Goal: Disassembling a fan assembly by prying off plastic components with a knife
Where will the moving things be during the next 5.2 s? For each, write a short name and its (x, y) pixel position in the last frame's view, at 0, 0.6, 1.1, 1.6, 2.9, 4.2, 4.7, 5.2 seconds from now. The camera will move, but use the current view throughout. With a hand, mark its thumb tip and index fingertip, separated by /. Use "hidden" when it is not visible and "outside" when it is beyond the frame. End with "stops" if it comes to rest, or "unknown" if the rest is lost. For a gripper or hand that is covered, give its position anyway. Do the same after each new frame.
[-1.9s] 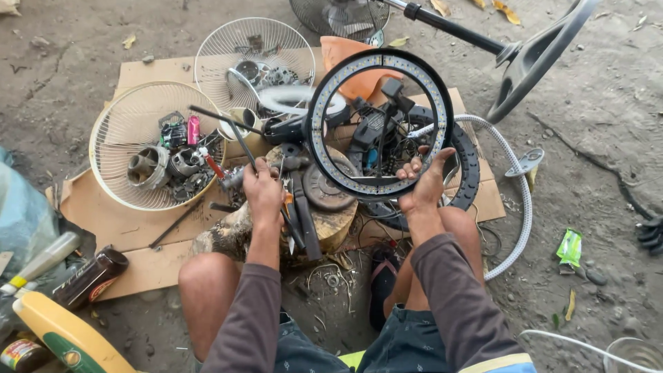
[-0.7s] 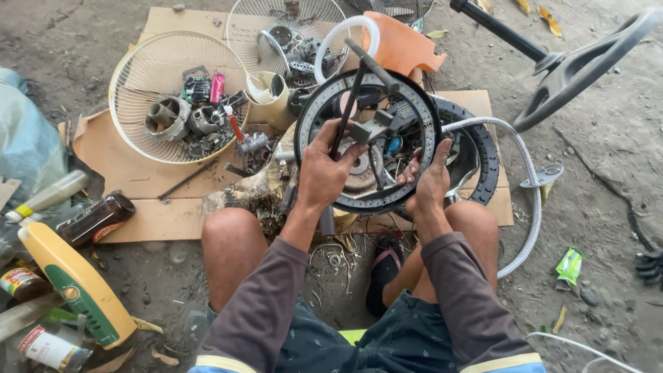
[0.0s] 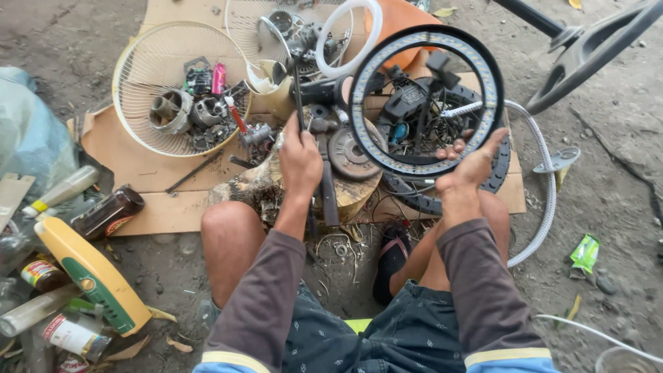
black LED ring light: (427, 102) (433, 96) (426, 97) (431, 94) (412, 90) (463, 75) (484, 69) (485, 68)
black T-handle wrench: (299, 109) (337, 149) (351, 162) stops
dark-handled screwdriver: (309, 124) (309, 124) (309, 124) (309, 160) (312, 140) (388, 128) (378, 174) (338, 157)
left hand: (313, 133)/(308, 110) (347, 173)/(339, 149) (300, 179)/(289, 169) (314, 159)/(300, 156) (323, 142)/(313, 150) (367, 160)/(358, 126) (376, 173)/(383, 156) (336, 179)/(332, 173)
right hand: (512, 134)/(473, 136) (517, 127)/(477, 128) (513, 125)/(472, 128) (522, 128)/(477, 128) (512, 124)/(464, 124) (540, 136)/(489, 139) (563, 135)/(502, 137) (559, 135)/(507, 135)

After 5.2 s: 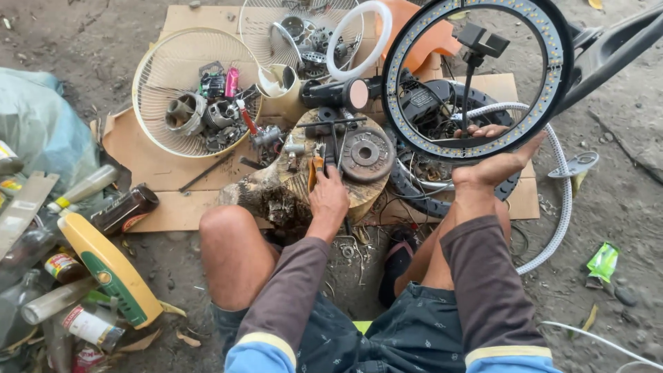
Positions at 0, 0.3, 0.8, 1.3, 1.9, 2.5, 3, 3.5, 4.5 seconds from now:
black LED ring light: (477, 73) (468, 72) (459, 72) (462, 69) (456, 73) (437, 77) (432, 75) (430, 77) (435, 73)
dark-handled screwdriver: (336, 161) (352, 178) stops
broad knife blade: (314, 200) (314, 200) (314, 200) (313, 193) (306, 155) (342, 192) (341, 176) (320, 164) (402, 180)
left hand: (336, 182)/(332, 176) (340, 195)/(328, 184) (342, 194)/(347, 184) (309, 210)/(304, 212) (297, 158)/(291, 164) (323, 184)/(338, 165) (347, 200)/(328, 166) (331, 169)/(321, 168) (405, 176)/(415, 161)
right hand: (551, 140)/(499, 139) (544, 135)/(486, 135) (538, 131)/(480, 135) (537, 129)/(487, 134) (534, 133)/(482, 136) (517, 129)/(468, 135) (519, 127)/(469, 136) (527, 128)/(466, 134) (528, 128)/(467, 136)

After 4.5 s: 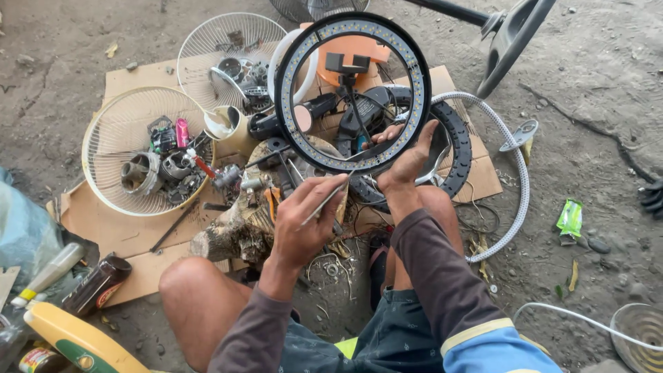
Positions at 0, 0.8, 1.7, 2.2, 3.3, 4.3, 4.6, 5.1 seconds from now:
broad knife blade: (327, 200) (342, 212) (344, 215) (343, 211) (333, 200) (330, 192) (318, 196) (321, 200)
left hand: (343, 192)/(347, 177) (356, 216)/(360, 199) (342, 205)/(361, 204) (347, 207)/(362, 198) (345, 190)/(352, 178) (354, 195)/(343, 183) (350, 183)/(341, 188) (347, 181)/(352, 177)
right hand: (444, 123)/(396, 141) (437, 124)/(387, 142) (438, 124)/(389, 142) (442, 125)/(391, 143) (442, 128)/(389, 143) (433, 130)/(382, 146) (434, 133)/(383, 146) (440, 128)/(388, 143)

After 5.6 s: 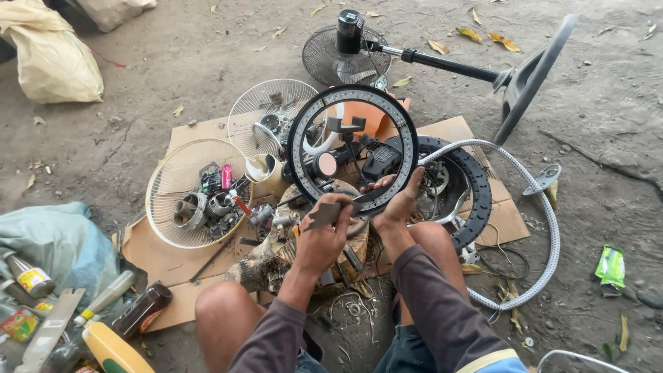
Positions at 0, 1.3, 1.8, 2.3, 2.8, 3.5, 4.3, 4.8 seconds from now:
black LED ring light: (352, 150) (348, 85) (355, 114) (351, 188) (347, 213) (344, 207) (348, 210) (334, 212)
broad knife blade: (329, 213) (335, 184) (323, 165) (350, 186) (355, 229) (348, 240) (341, 233) (352, 235)
left hand: (353, 207)/(353, 201) (357, 180)/(347, 163) (347, 163)/(345, 169) (358, 209)/(352, 210) (352, 243)/(349, 245) (349, 245)/(348, 246) (346, 237)/(346, 221) (355, 234)/(363, 225)
right hand: (429, 170)/(386, 184) (427, 109)/(392, 125) (435, 126)/(395, 143) (407, 199)/(385, 215) (376, 225)/(382, 238) (358, 267)/(362, 237) (363, 249)/(357, 245) unknown

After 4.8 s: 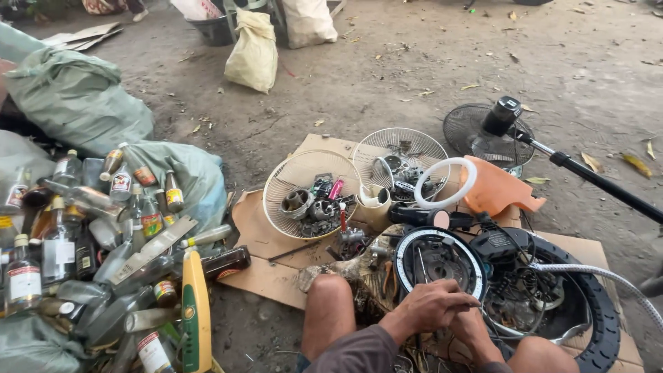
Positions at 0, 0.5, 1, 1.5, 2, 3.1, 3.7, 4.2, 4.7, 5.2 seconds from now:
broad knife blade: (459, 306) (464, 307) (449, 297) (452, 294) (454, 303) (457, 295) (459, 303) (463, 305) (459, 303) (458, 302)
left hand: (463, 306)/(476, 302) (463, 306)/(481, 305) (452, 293)/(465, 291) (460, 293)/(467, 287) (453, 292)/(481, 292) (462, 291)/(482, 285) (468, 304)/(474, 303) (464, 303)/(469, 301) (470, 308)/(462, 302) (469, 301)/(480, 298)

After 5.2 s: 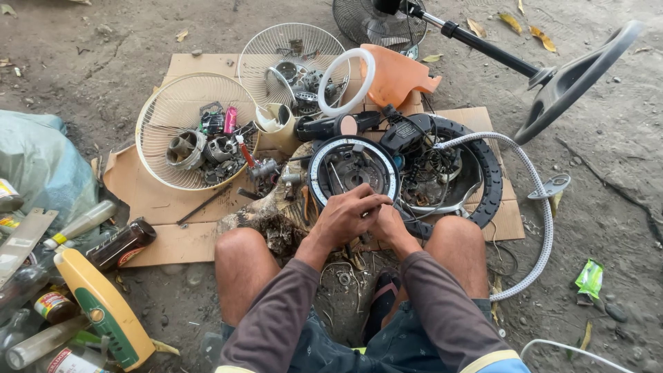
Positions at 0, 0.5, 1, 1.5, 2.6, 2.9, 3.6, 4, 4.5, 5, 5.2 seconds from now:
black LED ring light: (354, 177) (353, 176) (356, 182) (359, 185) (359, 179) (360, 182) (359, 178) (363, 175) (364, 178) (422, 87) (450, 72)
broad knife blade: (369, 211) (366, 203) (367, 213) (366, 220) (366, 217) (368, 215) (366, 216) (371, 209) (357, 207) (369, 159) (386, 183)
left hand: (378, 208)/(388, 202) (374, 208)/(375, 196) (379, 219)/(383, 206) (371, 221)/(388, 209) (377, 218)/(392, 206) (378, 212)/(386, 196) (374, 213)/(382, 203) (373, 207)/(378, 197) (361, 204)/(366, 196) (346, 197)/(342, 181) (362, 212)/(368, 193)
right hand: (358, 216)/(363, 216) (357, 218)/(363, 219) (364, 223)/(364, 218) (364, 224)/(364, 219) (365, 222)/(367, 226) (364, 225)/(364, 225) (368, 218)/(363, 218) (367, 215)/(368, 211) (370, 211)/(381, 224) (416, 150)/(419, 141) (430, 139)/(440, 128)

